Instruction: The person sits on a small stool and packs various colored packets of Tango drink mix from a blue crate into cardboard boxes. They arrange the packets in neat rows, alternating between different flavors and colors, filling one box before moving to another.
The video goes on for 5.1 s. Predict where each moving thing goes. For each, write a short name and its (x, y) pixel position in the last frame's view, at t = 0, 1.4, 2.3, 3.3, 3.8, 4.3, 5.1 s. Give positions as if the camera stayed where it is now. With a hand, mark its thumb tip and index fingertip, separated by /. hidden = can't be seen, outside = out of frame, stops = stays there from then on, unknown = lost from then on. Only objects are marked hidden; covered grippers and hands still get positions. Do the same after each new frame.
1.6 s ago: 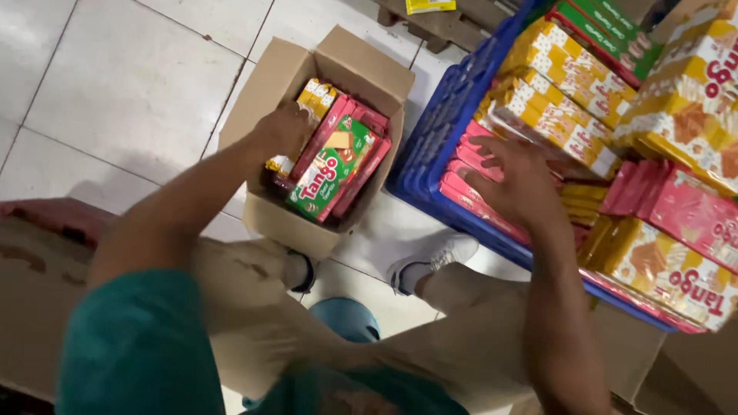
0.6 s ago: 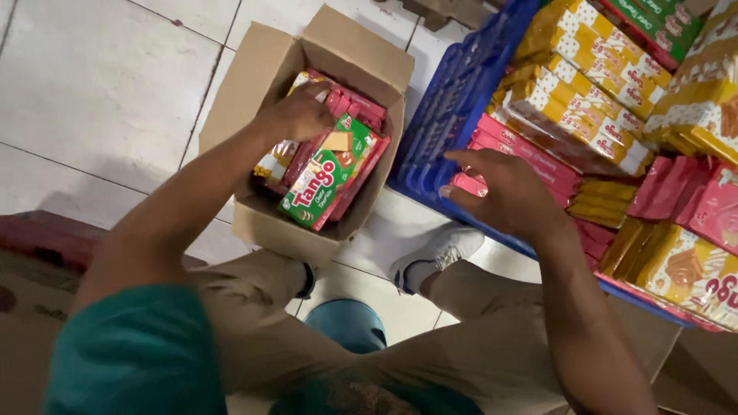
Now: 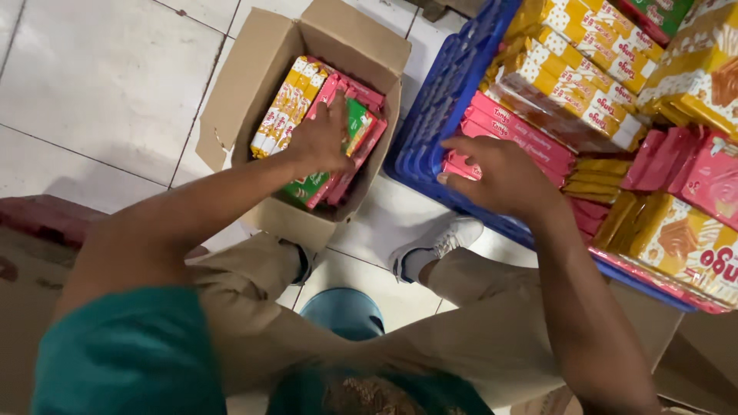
green Tango packet bundle: (330, 152) (330, 82) stops
yellow Tango packet bundle: (288, 107) (288, 107) (288, 107) (288, 107) (288, 107) (284, 110) (255, 161)
pink Tango packet bundle: (356, 159) (352, 144) (321, 187) (338, 190) stops
pink Tango packet bundle: (321, 113) (321, 113) (321, 113) (315, 131) (297, 175) stops
left hand: (354, 170)/(339, 91) (353, 197)/(354, 143) (343, 193)/(340, 173) (321, 169)/(322, 118) (331, 147)/(307, 154) (289, 117)/(294, 85) (290, 153)/(274, 143)
right hand: (448, 181)/(442, 145) (435, 179)/(429, 145) (445, 179)/(442, 144) (439, 175)/(435, 142) (437, 179)/(431, 144) (431, 175)/(428, 138) (432, 179)/(430, 145)

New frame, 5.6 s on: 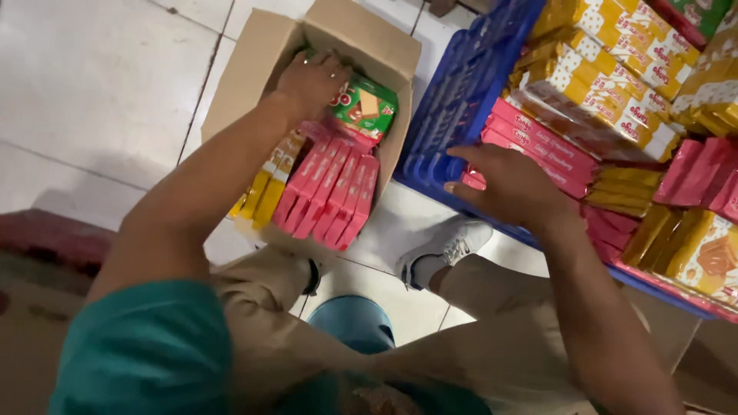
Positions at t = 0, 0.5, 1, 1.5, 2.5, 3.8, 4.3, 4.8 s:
green Tango packet bundle: (347, 98) (348, 95) (357, 69) (375, 155) stops
yellow Tango packet bundle: (268, 179) (268, 179) (268, 179) (264, 182) (347, 123) (365, 179) stops
pink Tango packet bundle: (311, 188) (311, 188) (311, 188) (311, 188) (311, 188) (304, 184) (286, 169) (351, 96)
left hand: (322, 105)/(350, 70) (320, 119)/(342, 90) (330, 84)/(352, 64) (312, 208)/(296, 170) (352, 137)/(365, 119) (349, 169)/(327, 157) (297, 178)/(311, 140) (356, 123)/(363, 78)
right hand: (451, 189)/(450, 153) (452, 191)/(448, 155) (451, 191)/(449, 154) (451, 216)/(440, 173) (461, 207)/(458, 163) (455, 219)/(446, 172) (471, 226)/(463, 175) (465, 218)/(459, 173)

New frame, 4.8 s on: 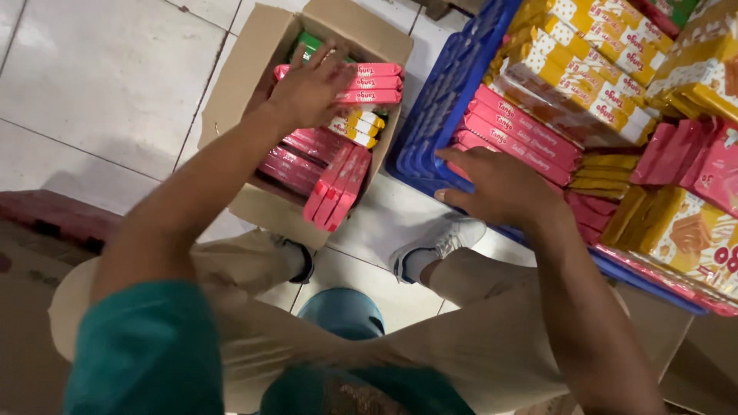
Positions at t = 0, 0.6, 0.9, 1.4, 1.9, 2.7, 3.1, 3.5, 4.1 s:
pink Tango packet bundle: (338, 186) (330, 186) (307, 147) (317, 138) stops
pink Tango packet bundle: (339, 84) (336, 81) (336, 81) (336, 81) (341, 82) (305, 171) stops
pink Tango packet bundle: (696, 159) (696, 159) (696, 159) (696, 159) (696, 159) (696, 159) (696, 159) (696, 159) outside
left hand: (345, 112)/(353, 69) (367, 183)/(362, 165) (307, 177)/(345, 134) (325, 147)/(343, 137) (352, 112)/(357, 50) (302, 194)/(318, 160) (294, 174)/(312, 159) (295, 183)/(323, 145) (380, 215)/(393, 181)
right hand: (440, 196)/(437, 155) (440, 200)/(432, 157) (437, 201)/(431, 158) (437, 200)/(430, 158) (430, 190)/(425, 159) (430, 170)/(422, 149) (429, 171)/(422, 150) (426, 171)/(420, 148) (704, 174)/outside

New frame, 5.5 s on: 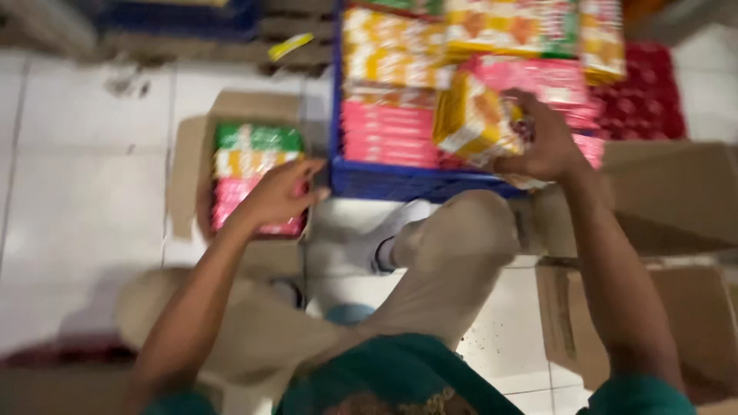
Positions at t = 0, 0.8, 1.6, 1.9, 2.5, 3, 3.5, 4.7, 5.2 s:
yellow Tango packet bundle: (489, 127) (223, 141) (249, 133) (247, 130) (243, 123) stops
pink Tango packet bundle: (530, 83) (530, 83) (530, 83) (530, 83) (512, 84) (511, 89) (472, 74) (244, 156) (243, 151)
left hand: (324, 195)/(323, 164) (238, 145)/(201, 99) (260, 147)/(281, 112) (284, 148)/(283, 116) (334, 184)/(346, 148) (331, 192)/(342, 153) (384, 167)/(366, 111) (243, 173)/(260, 141) (247, 169)/(260, 135)
right hand: (488, 170)/(499, 94) (309, 151)/(301, 121) (318, 173)/(304, 137) (330, 159)/(318, 121) (503, 112)/(505, 47) (509, 119)/(503, 54) (456, 88)/(504, 16) (305, 162)/(310, 130) (303, 160)/(309, 130)

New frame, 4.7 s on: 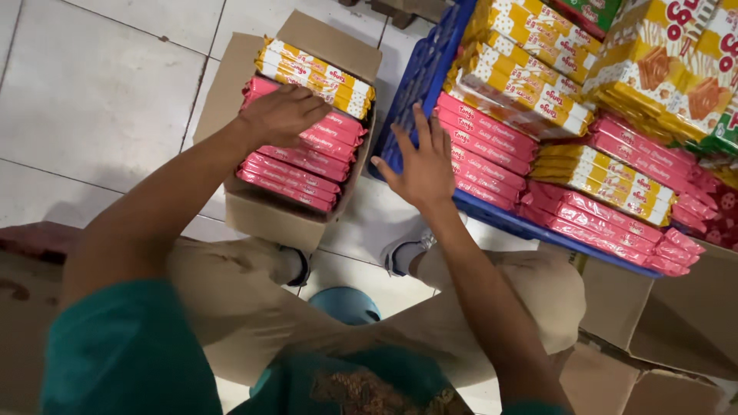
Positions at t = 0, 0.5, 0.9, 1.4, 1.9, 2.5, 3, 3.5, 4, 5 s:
yellow Tango packet bundle: (641, 55) (641, 55) (641, 55) (641, 55) (679, 12) (664, 30) (630, 57) (373, 105) (289, 153) (293, 145)
left hand: (297, 139)/(328, 109) (302, 134)/(329, 101) (304, 146)/(327, 93) (357, 152)/(379, 119) (397, 200)/(406, 168) (405, 196)/(410, 170) (393, 184)/(395, 166) (387, 130)/(340, 74) (271, 185)/(298, 119) (295, 186)/(313, 126)
right hand: (374, 161)/(395, 126) (373, 158)/(393, 126) (375, 162)/(395, 129) (505, 141)/(541, 103) (606, 61)/(668, 43) (583, 76)/(656, 45) (582, 85)/(667, 41) (371, 177)/(410, 93) (408, 129)/(422, 82) (435, 141)/(438, 105)

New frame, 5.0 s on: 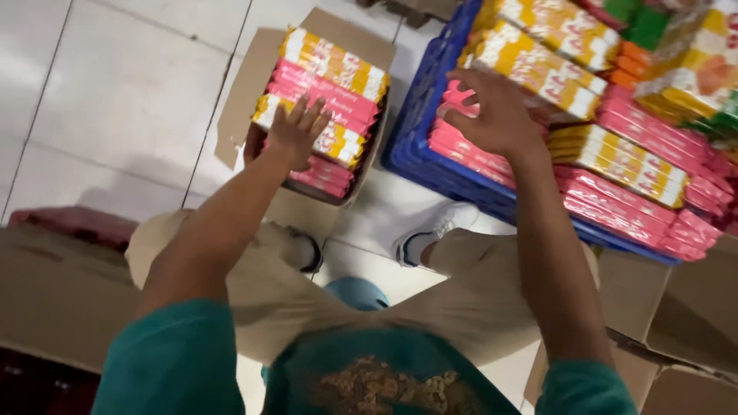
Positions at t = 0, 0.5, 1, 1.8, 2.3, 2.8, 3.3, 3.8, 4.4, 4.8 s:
yellow Tango packet bundle: (694, 63) (694, 63) (716, 23) outside (346, 104) (300, 173) (292, 163) (295, 161) (302, 159) (302, 159)
left hand: (310, 169)/(328, 112) (373, 162)/(401, 126) (388, 168)/(411, 141) (431, 134)/(438, 101) (356, 118)/(294, 60) (294, 192)/(324, 166) (289, 172)/(319, 155) (282, 177)/(314, 128) (304, 172)/(243, 150) (309, 166)/(242, 153)
right hand: (443, 110)/(446, 78) (654, 55)/(702, 34) (645, 67)/(700, 50) (656, 65)/(720, 7) (357, 181)/(371, 109) (460, 91)/(463, 71) (436, 120)/(442, 94) (432, 139)/(435, 115) (429, 153)/(429, 122) (382, 185)/(379, 169)

